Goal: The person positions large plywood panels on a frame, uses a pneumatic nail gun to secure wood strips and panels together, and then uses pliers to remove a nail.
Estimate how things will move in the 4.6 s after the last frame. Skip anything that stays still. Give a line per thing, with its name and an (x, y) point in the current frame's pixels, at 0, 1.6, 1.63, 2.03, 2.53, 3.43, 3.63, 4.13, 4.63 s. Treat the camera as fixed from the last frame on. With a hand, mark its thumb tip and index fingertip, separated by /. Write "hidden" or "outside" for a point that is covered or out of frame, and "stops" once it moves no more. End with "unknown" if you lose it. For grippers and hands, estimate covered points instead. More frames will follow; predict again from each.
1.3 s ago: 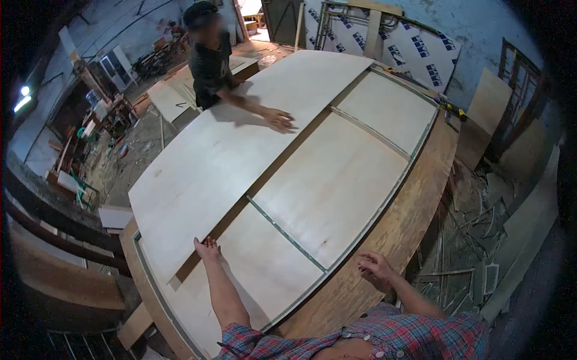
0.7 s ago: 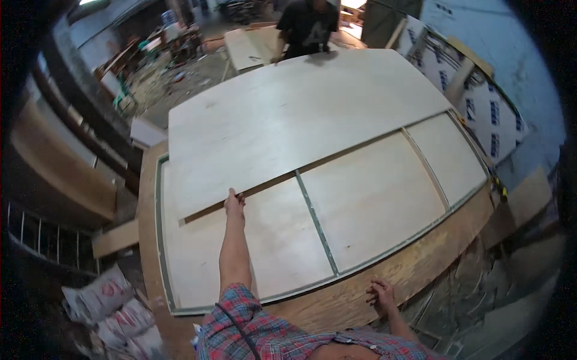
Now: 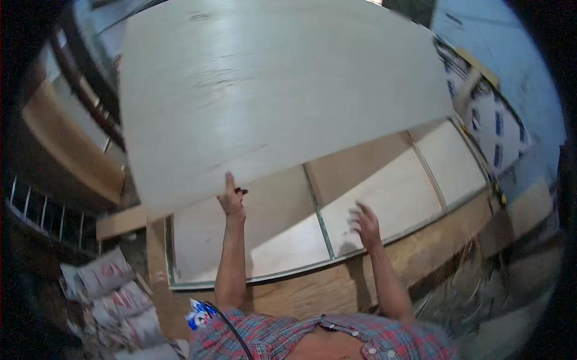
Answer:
large pale plywood panel: (275, 81) (355, 158) (352, 160) (359, 181) (368, 181) (368, 183) (372, 183) (363, 179) (288, 187)
left hand: (229, 175)/(233, 172) (171, 258)/(167, 251) (171, 259)/(167, 251) (188, 278)/(178, 265) (210, 300)/(193, 283) (204, 297)/(193, 277) (210, 305)/(199, 282) (195, 283)/(188, 267) (194, 262)/(199, 258)
right hand: (360, 213)/(357, 204) (379, 212)/(377, 211) (377, 216)/(375, 215) (369, 235)/(368, 233) (367, 235)/(367, 237) (371, 233)/(371, 236) (370, 234)/(369, 236) (363, 234)/(362, 237) (372, 227)/(369, 231)

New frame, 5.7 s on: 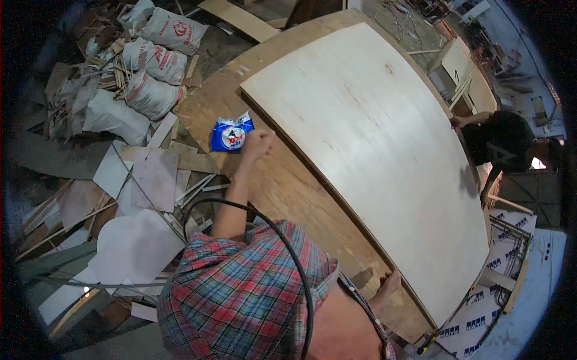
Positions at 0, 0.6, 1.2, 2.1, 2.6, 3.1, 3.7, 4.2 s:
large pale plywood panel: (397, 171) (395, 178) (422, 232) stops
yellow pneumatic nail gun: (422, 342) (422, 342) (422, 342) (422, 342) (422, 342) (418, 344) (447, 341) (480, 324)
left hand: (273, 129)/(269, 141) (316, 151)/(317, 149) (360, 266)/(361, 262) (365, 258)/(363, 252) (368, 280)/(366, 274) (351, 339)/(346, 337) (441, 286)/(446, 276) (445, 289)/(450, 281)
right hand: (397, 264)/(391, 267) (309, 297)/(304, 298) (262, 314)/(259, 312) (321, 351)/(317, 350) (419, 347)/(420, 346) (418, 339)/(425, 336) (455, 335)/(455, 334) (489, 318)/(489, 316)

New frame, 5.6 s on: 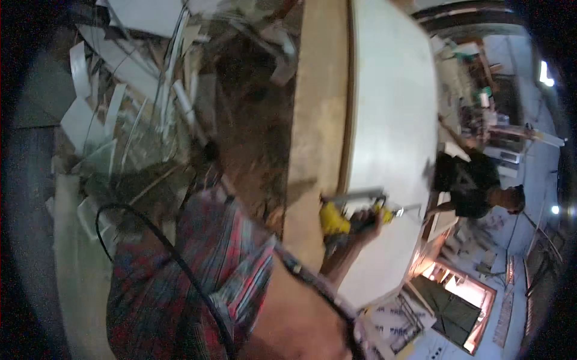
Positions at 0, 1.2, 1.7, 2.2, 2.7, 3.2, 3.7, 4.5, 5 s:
yellow pneumatic nail gun: (353, 219) (397, 59) (384, 31) (384, 0) outside (414, 18) (414, 27) (414, 31) (423, 34)
left hand: (182, 190)/(183, 193) (194, 80)/(194, 85) (223, 17)/(220, 20) outside outside outside (423, 31)/(422, 35) (435, 56)/(436, 63) (435, 64)/(432, 68)
right hand: (383, 214)/(376, 213) (421, 66)/(418, 67) (407, 42)/(403, 40) (402, 12)/(398, 9) (410, 8)/(407, 5) (423, 20)/(427, 33) (425, 34)/(428, 46) (416, 31)/(424, 40) (421, 28)/(425, 36)

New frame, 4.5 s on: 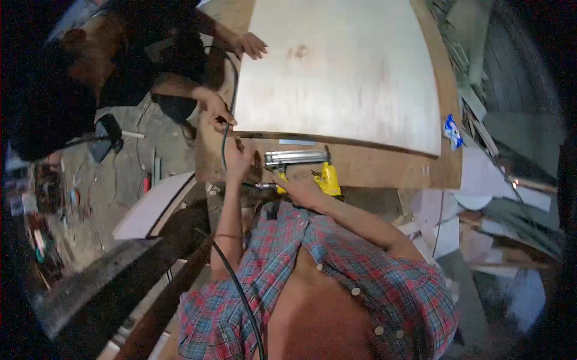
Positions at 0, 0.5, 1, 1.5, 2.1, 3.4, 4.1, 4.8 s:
left hand: (249, 140)/(241, 130) (244, 128)/(236, 128) (236, 123)/(230, 126) (241, 123)/(237, 130) (241, 121)/(234, 120) (237, 129)/(235, 121) (209, 141)/(213, 127) (230, 126)/(222, 121)
right hand: (294, 185)/(274, 170) (305, 183)/(304, 160) (442, 150)/(443, 148) (442, 144)/(441, 143) (441, 147)/(442, 144) (437, 148)/(438, 143) (442, 145)/(439, 143) (447, 150)/(447, 150)

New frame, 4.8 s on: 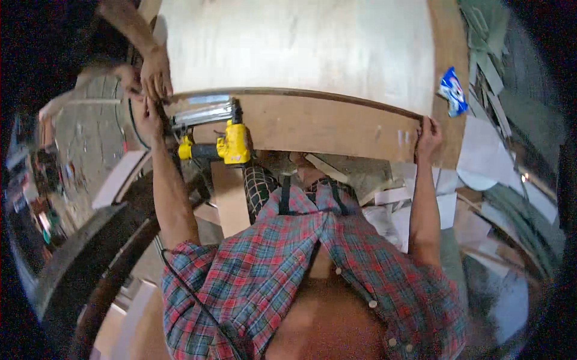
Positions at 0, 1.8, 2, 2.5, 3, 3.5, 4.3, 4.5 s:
right hand: (426, 116)/(426, 115) (435, 111)/(440, 111) (435, 111)/(441, 110) (435, 112)/(443, 108) (433, 112)/(445, 110) (425, 112)/(437, 111) (431, 111)/(434, 112) (430, 112)/(433, 113)

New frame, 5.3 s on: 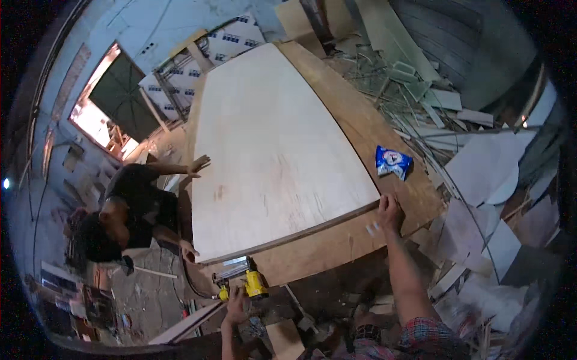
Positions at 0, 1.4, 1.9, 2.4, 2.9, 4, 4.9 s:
yellow pneumatic nail gun: (239, 279) (196, 270) (218, 254) (387, 171) (446, 152) (380, 70) (300, 40)
left hand: (249, 301)/(234, 279) (198, 278)/(196, 273) (218, 271)/(206, 254) (389, 184)/(384, 170) (447, 159)/(441, 151) (375, 73)/(373, 70) (304, 43)/(299, 43)
right hand: (383, 193)/(384, 192) (399, 214)/(399, 212) (394, 354)/(393, 355) (467, 316)/(466, 317) (485, 249)/(482, 249) (410, 93)/(402, 90) (322, 52)/(316, 52)

